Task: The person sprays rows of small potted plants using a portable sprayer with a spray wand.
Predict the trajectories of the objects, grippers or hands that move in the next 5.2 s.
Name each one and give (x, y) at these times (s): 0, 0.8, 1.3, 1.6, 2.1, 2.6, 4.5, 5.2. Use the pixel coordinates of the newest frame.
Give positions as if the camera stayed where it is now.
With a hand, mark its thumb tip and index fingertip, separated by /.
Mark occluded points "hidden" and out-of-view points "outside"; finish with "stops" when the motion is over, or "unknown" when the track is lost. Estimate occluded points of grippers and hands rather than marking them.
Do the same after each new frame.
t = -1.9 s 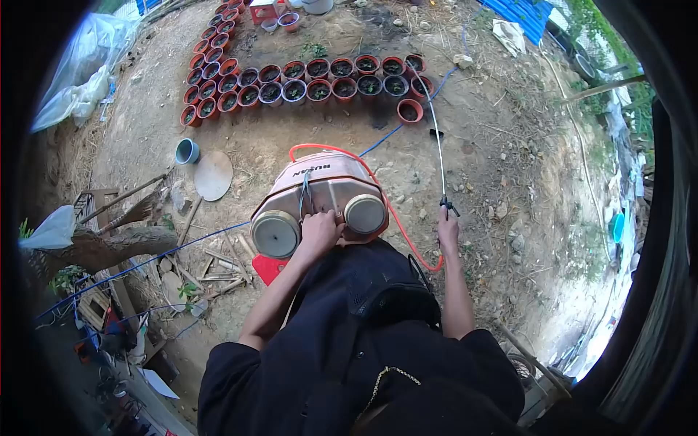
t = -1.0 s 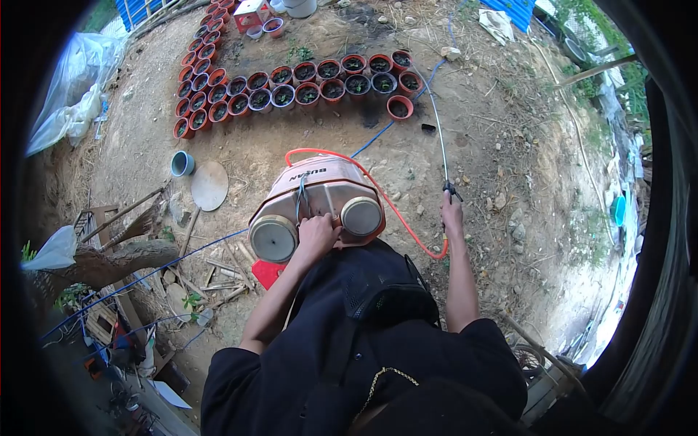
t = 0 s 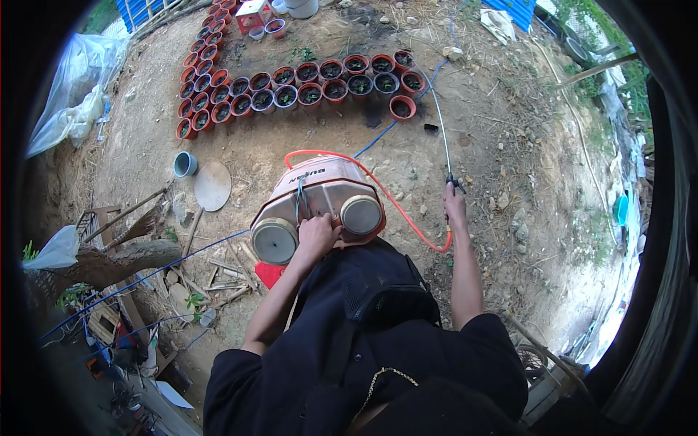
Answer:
metal spray wand with orange hose: (444, 133) (446, 162) (448, 164) (448, 164) (449, 165) (445, 163) (415, 161) (415, 164)
right hand: (450, 182)/(446, 200) (448, 229)/(445, 244) (451, 233)/(447, 247) (450, 232)/(445, 250) (450, 232)/(445, 249) (452, 232)/(445, 251) (441, 237)/(440, 255) (443, 240)/(442, 258)

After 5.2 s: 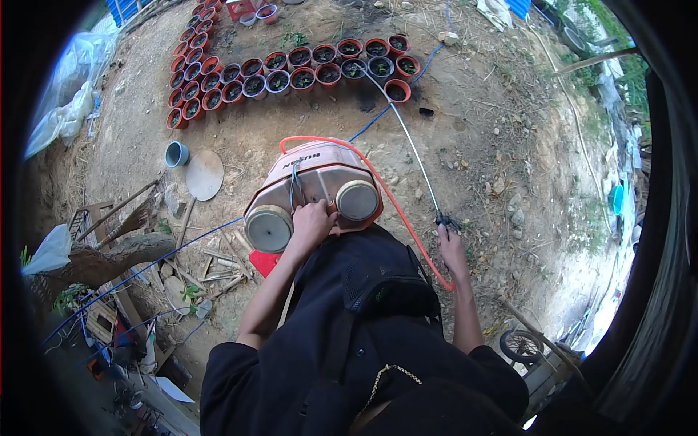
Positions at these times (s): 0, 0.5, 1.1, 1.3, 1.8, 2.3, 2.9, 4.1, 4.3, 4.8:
metal spray wand with orange hose: (412, 147) (410, 148) (403, 120) (401, 115) (398, 112) (401, 113) (390, 115) (383, 117) stops
right hand: (442, 225)/(440, 243) (438, 229)/(439, 247) (422, 183)/(422, 200) (421, 176)/(422, 197) (420, 173)/(422, 195) (422, 172)/(422, 194) (421, 179)/(422, 201) (415, 180)/(418, 199) (418, 186)/(422, 204) (412, 185)/(416, 204)

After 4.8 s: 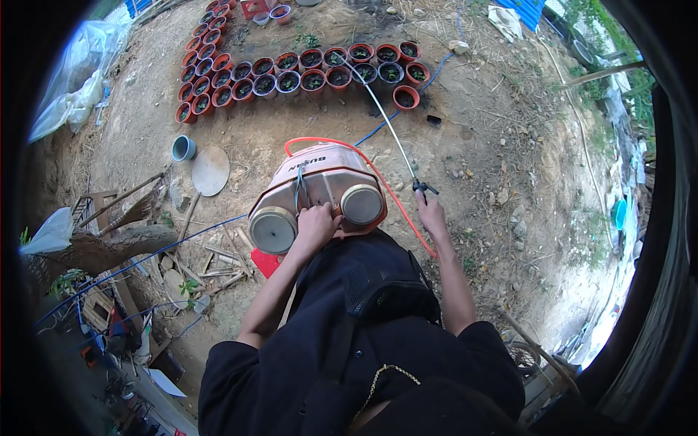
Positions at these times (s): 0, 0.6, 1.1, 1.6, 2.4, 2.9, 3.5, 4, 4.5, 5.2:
metal spray wand with orange hose: (389, 123) (394, 129) (402, 149) (404, 150) (401, 148) (385, 150) (379, 139) (365, 109) stops
right hand: (417, 191)/(421, 210) (428, 203)/(430, 219) (442, 230)/(445, 247) (445, 233)/(447, 250) (441, 230)/(444, 245) (434, 227)/(439, 240) (421, 214)/(423, 231) (398, 169)/(404, 187) (396, 164)/(402, 182) (402, 166)/(409, 181)

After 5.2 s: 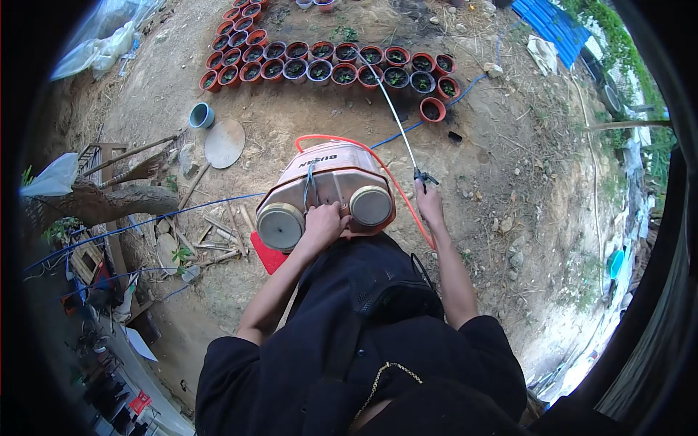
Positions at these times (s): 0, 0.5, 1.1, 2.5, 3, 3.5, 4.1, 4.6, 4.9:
metal spray wand with orange hose: (395, 113) (396, 114) (388, 110) (378, 105) (373, 107) (383, 118) (382, 138) stops
right hand: (418, 179)/(421, 194) (418, 178)/(420, 195) (416, 177)/(418, 196) (409, 167)/(412, 187) (407, 170)/(410, 189) (422, 188)/(425, 208) (427, 212)/(432, 228) stops

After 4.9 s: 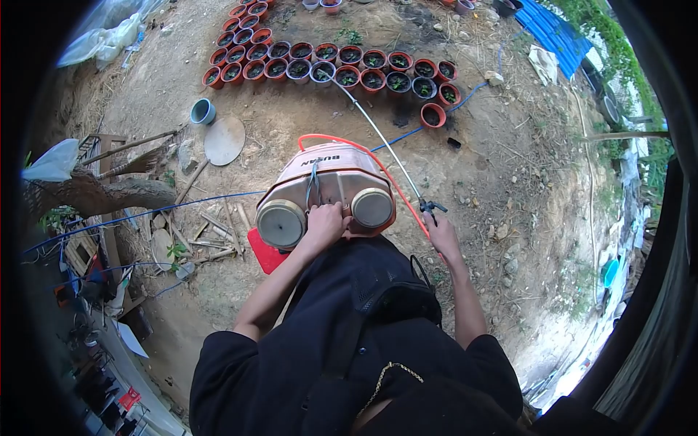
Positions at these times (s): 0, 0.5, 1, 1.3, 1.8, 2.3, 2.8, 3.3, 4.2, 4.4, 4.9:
pink sprayer tank with two caps: (326, 191) (326, 191) (327, 192) (324, 193) (321, 194) (322, 193) (321, 190) (322, 190) (319, 186) (315, 183) (302, 165)
metal spray wand with orange hose: (383, 137) (388, 144) (379, 133) (365, 125) (359, 121) (360, 122) (383, 140) (384, 140) (366, 107) (363, 94) (362, 83)
left hand: (351, 219)/(338, 214) (351, 219)/(338, 214) (350, 220)/(338, 214) (349, 220)/(337, 215) (347, 219)/(335, 214) (347, 219)/(335, 215) (347, 217)/(334, 213) (348, 216)/(334, 212) (347, 212)/(333, 207) (343, 206)/(329, 202) (332, 181)/(318, 181)
right hand: (425, 213)/(431, 228) (429, 221)/(434, 237) (421, 210)/(425, 227) (409, 198)/(414, 217) (402, 189)/(410, 205) (403, 190)/(409, 207) (424, 213)/(428, 230) (426, 217)/(430, 232) (402, 175)/(406, 193) (398, 155)/(403, 177) (406, 135)/(414, 155)

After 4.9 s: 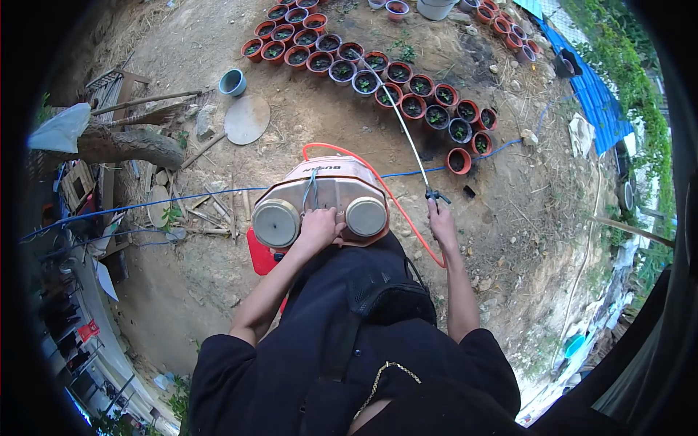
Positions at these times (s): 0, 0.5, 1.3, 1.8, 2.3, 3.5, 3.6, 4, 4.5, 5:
pink sprayer tank with two caps: (321, 199) (334, 200) (355, 205) (358, 206) stops
metal spray wand with orange hose: (405, 129) (421, 117) (434, 120) (435, 120) (436, 119) (436, 116) (436, 116) (433, 116) (441, 115) (422, 116)
left hand: (345, 226)/(331, 219) (363, 219)/(349, 216) (385, 222)/(371, 220) (387, 223)/(373, 221) stops
right hand: (430, 199)/(430, 218) (457, 186)/(459, 205) (468, 183)/(470, 199) (470, 180)/(473, 197) (472, 179)/(474, 195) (473, 178)/(476, 195) (473, 178)/(477, 195) (469, 175)/(472, 192) (478, 175)/(481, 193) (470, 174)/(475, 191)

